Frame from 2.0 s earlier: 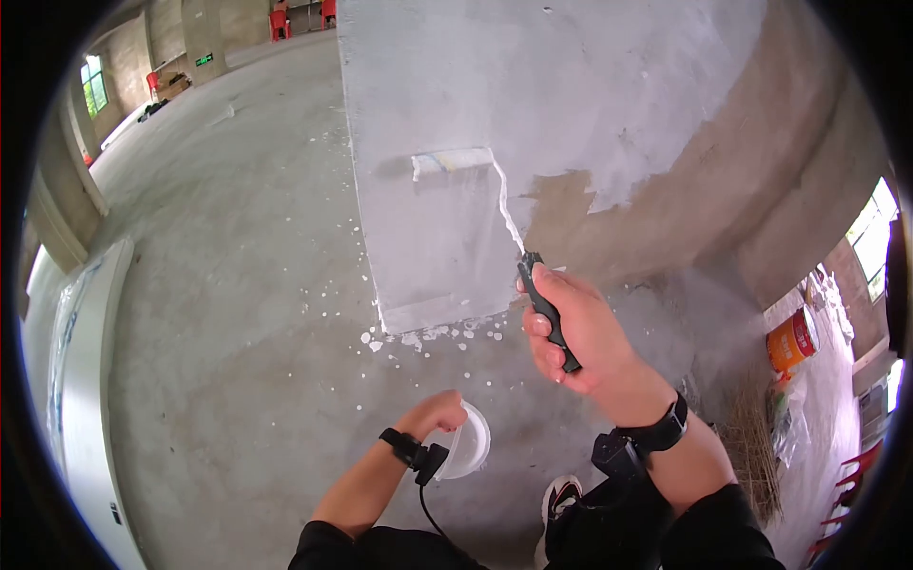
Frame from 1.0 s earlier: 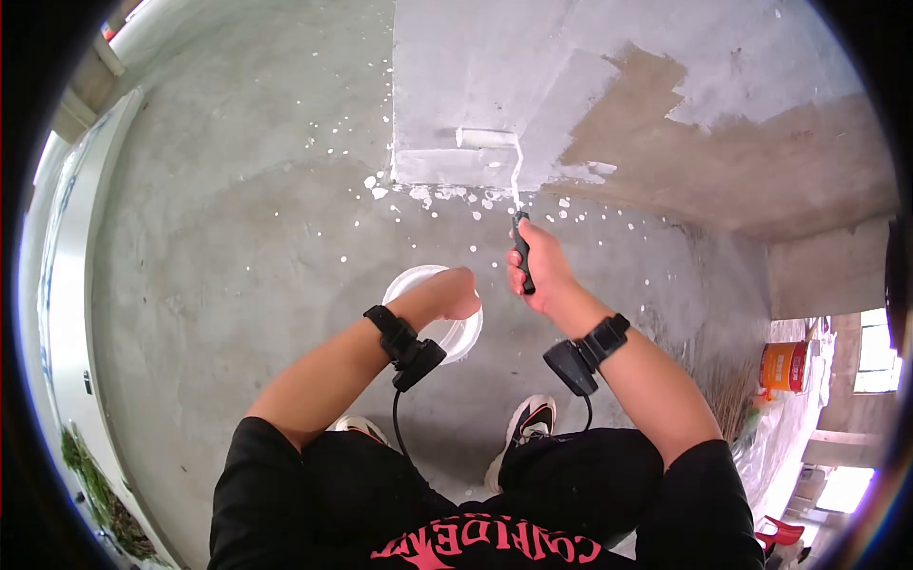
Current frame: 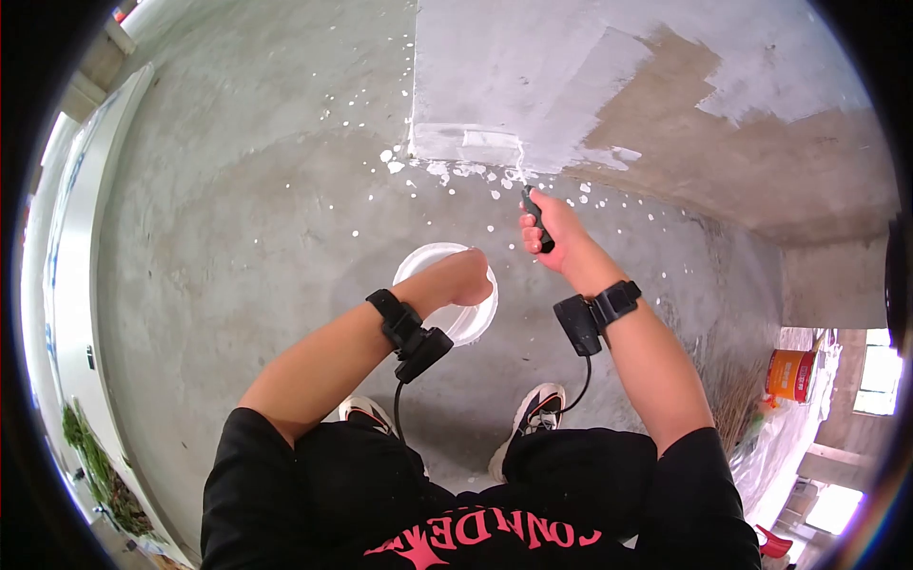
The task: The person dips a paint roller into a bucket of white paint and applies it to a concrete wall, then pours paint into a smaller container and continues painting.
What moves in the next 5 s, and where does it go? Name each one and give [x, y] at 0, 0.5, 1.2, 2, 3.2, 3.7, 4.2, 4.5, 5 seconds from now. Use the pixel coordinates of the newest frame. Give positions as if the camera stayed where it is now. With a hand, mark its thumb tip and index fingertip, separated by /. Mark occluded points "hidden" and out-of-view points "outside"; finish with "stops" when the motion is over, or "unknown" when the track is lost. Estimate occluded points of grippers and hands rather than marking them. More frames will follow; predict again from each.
small paint roller with dark handle: [521, 174] [498, 176] [491, 154] [629, 180] [651, 204] [584, 205] [621, 205] [638, 212] [596, 200]
small white paint bucket: [445, 294] [441, 294] [444, 292] [454, 292] [468, 291] stops
right hand: [532, 189]/[527, 207] [529, 218]/[538, 228] [534, 192]/[542, 180] [650, 228]/[658, 224] [655, 246]/[662, 252] [597, 244]/[602, 255] [628, 245]/[636, 248] [636, 245]/[642, 253] [609, 240]/[618, 240]

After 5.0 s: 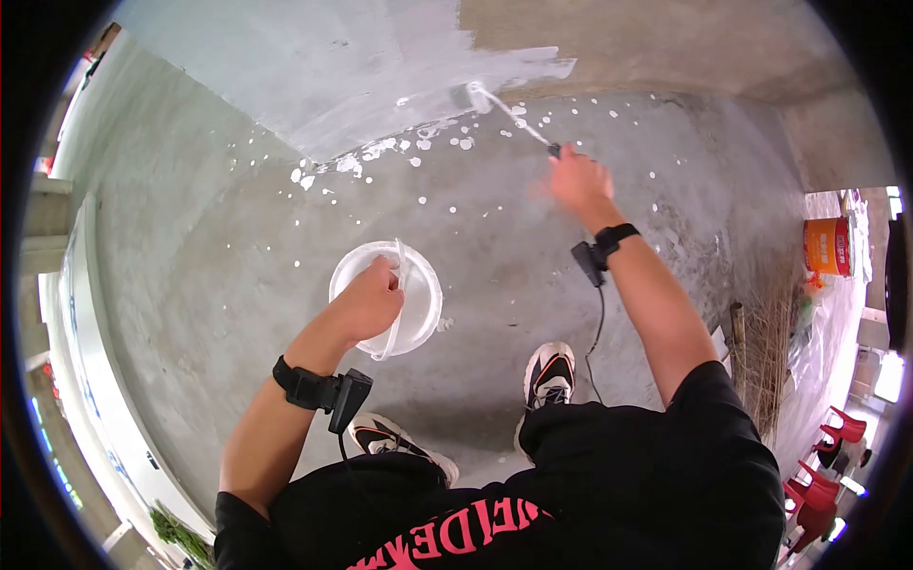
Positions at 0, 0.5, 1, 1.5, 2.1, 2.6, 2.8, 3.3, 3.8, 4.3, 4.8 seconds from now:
small paint roller with dark handle: [521, 123] [597, 125] [555, 123] [551, 124] [550, 124] [540, 126] [533, 128] [531, 129] [529, 128] [530, 151] [531, 147]
left hand: [398, 294]/[395, 272] [399, 293]/[397, 271] [397, 296]/[393, 277] [400, 292]/[396, 283] [395, 297]/[391, 281] [391, 294]/[387, 286] [389, 296]/[384, 289] [388, 296]/[385, 276] [389, 293]/[385, 285] [388, 290]/[380, 267] [359, 274]/[363, 241]
right hand: [554, 163]/[568, 158] [598, 158]/[596, 177] [571, 139]/[574, 162] [566, 141]/[568, 164] [563, 143]/[565, 165] [557, 145]/[559, 168] [546, 143]/[548, 163] [545, 144]/[548, 167] [546, 144]/[548, 167] [539, 184]/[554, 199] [533, 198]/[544, 209]

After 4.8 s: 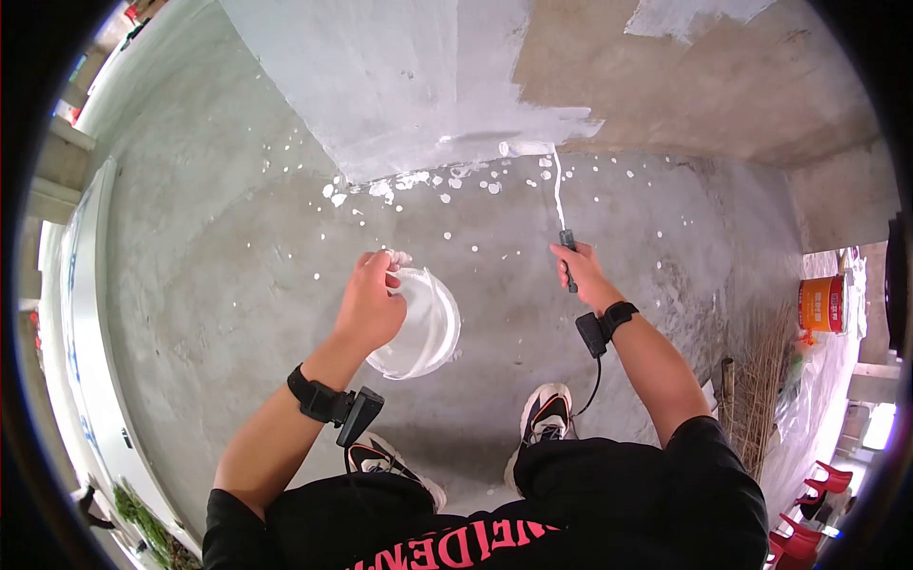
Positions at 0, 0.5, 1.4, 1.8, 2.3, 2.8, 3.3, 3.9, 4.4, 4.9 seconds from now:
small paint roller with dark handle: [558, 199] [552, 181] [552, 172] [564, 96] [552, 166] [536, 132] [514, 152] [466, 226] [398, 275] [431, 302]
small white paint bucket: [409, 323] [412, 322] [414, 325] [414, 324] [409, 326] [398, 326] [397, 325] [393, 293] [383, 292] [397, 286]
left hand: [394, 295]/[402, 265] [412, 288]/[411, 269] [415, 297]/[417, 278] [420, 296]/[421, 278] [421, 300]/[418, 279] [450, 357]/[424, 355] [445, 332]/[436, 343] [360, 285]/[368, 289] [351, 281]/[357, 288] [410, 285]/[418, 303]
right hand: [554, 247]/[562, 258] [545, 225]/[552, 239] [549, 224]/[556, 240] [556, 159]/[566, 175] [548, 219]/[556, 235] [523, 205]/[536, 224] [515, 220]/[529, 237] [547, 248]/[553, 230] [432, 274]/[431, 275] [450, 346]/[448, 326]

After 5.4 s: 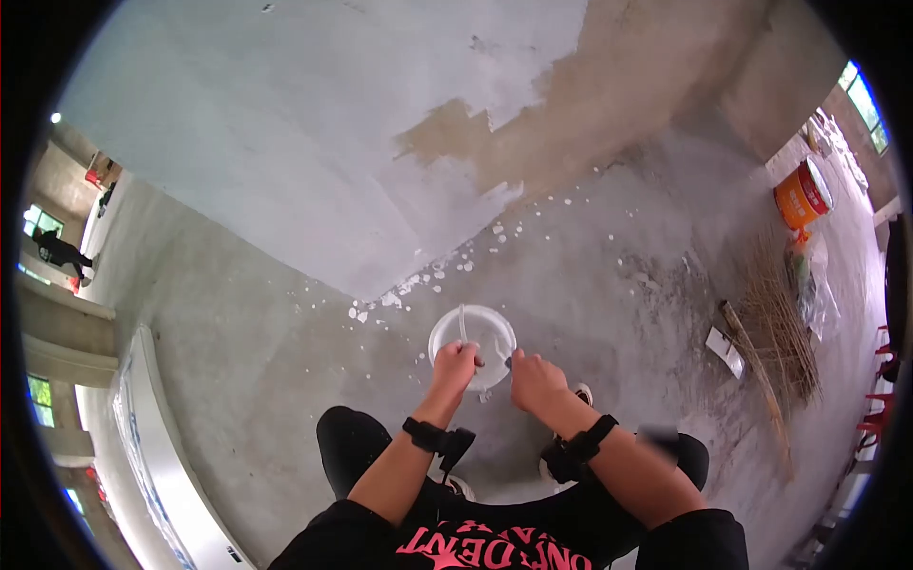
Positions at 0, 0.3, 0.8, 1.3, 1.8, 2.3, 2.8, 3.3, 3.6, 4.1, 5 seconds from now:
small paint roller with dark handle: [499, 353] [527, 353] [526, 365] [511, 368] [512, 364] [507, 366] [516, 358] [546, 334] [551, 320] [536, 280] [395, 264]
small white paint bucket: [472, 348] [507, 347] [502, 359] stops
left hand: [472, 345]/[477, 357] [512, 341]/[512, 350] [511, 362]/[500, 356] [481, 379]/[472, 372] [481, 377]/[475, 370] [485, 377]/[478, 371] [482, 378]/[476, 371] [481, 378]/[476, 371] [483, 379]/[477, 372] [480, 379]/[476, 375] [485, 385]/[477, 379]
right hand: [521, 382]/[523, 367] [544, 382]/[546, 373] [554, 384]/[559, 379] [539, 389]/[544, 384] [538, 380]/[547, 378] [530, 380]/[546, 386] [543, 370]/[558, 374] [571, 353]/[582, 349] [603, 330]/[612, 329] [627, 294]/[620, 299] [485, 302]/[460, 292]

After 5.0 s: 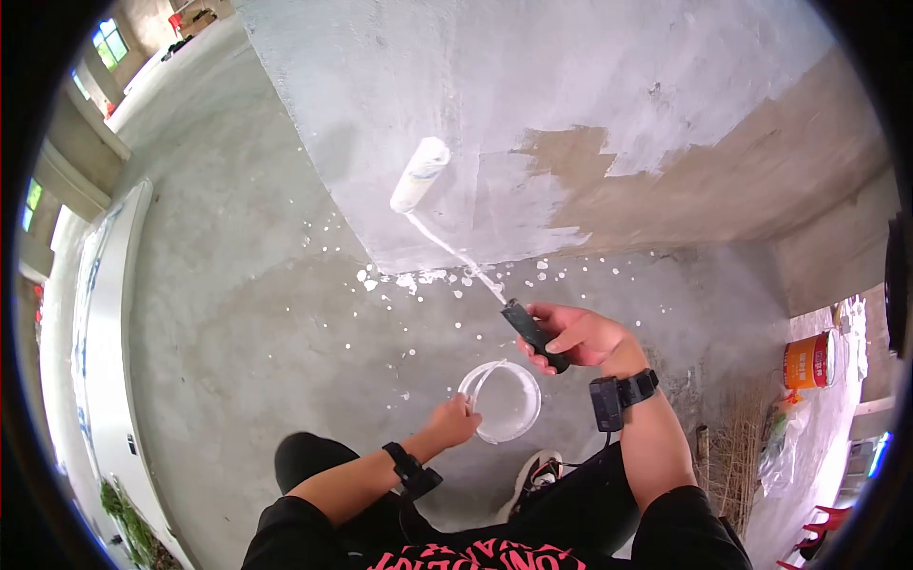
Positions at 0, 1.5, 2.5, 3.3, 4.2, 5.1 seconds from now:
small paint roller with dark handle: [468, 262] [544, 222] [641, 227] [480, 231] [617, 227] [531, 217]
left hand: [475, 417]/[466, 406] [481, 424]/[476, 399] [487, 425]/[482, 400] [485, 426]/[480, 403] [492, 428]/[485, 400] [492, 429]/[484, 401]
right hand: [550, 350]/[521, 325] [585, 277]/[605, 293] [662, 276]/[670, 297] [523, 283]/[550, 297] [643, 274]/[653, 293] [577, 276]/[597, 291]

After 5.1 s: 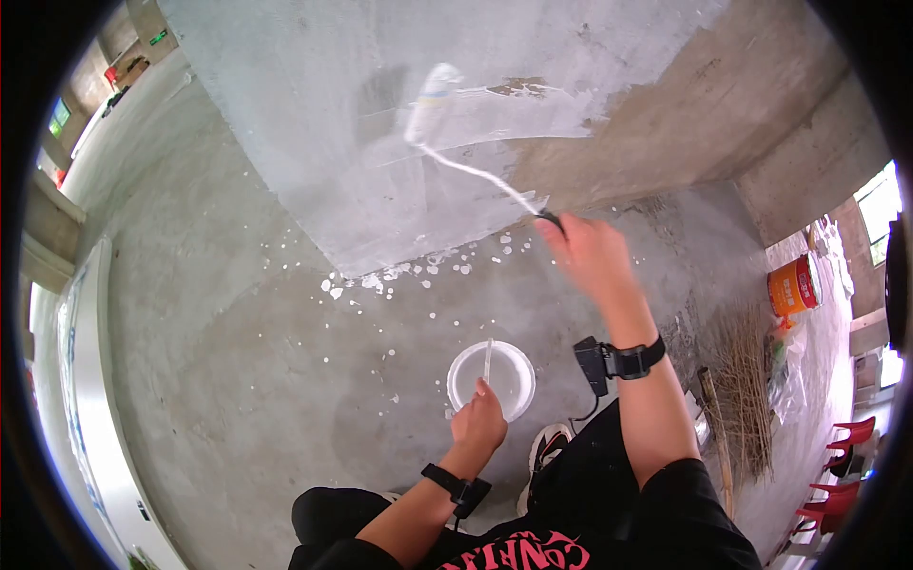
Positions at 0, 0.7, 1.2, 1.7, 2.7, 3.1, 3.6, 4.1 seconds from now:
small paint roller with dark handle: [482, 174] [566, 161] [608, 167] [441, 150] [622, 169] [639, 145] [613, 144] [584, 194]
right hand: [543, 223]/[567, 238] [610, 197]/[625, 221] [640, 208]/[648, 234] [503, 189]/[543, 215] [651, 204]/[654, 236] [667, 194]/[657, 228] [617, 201]/[625, 223] [600, 244]/[608, 251]

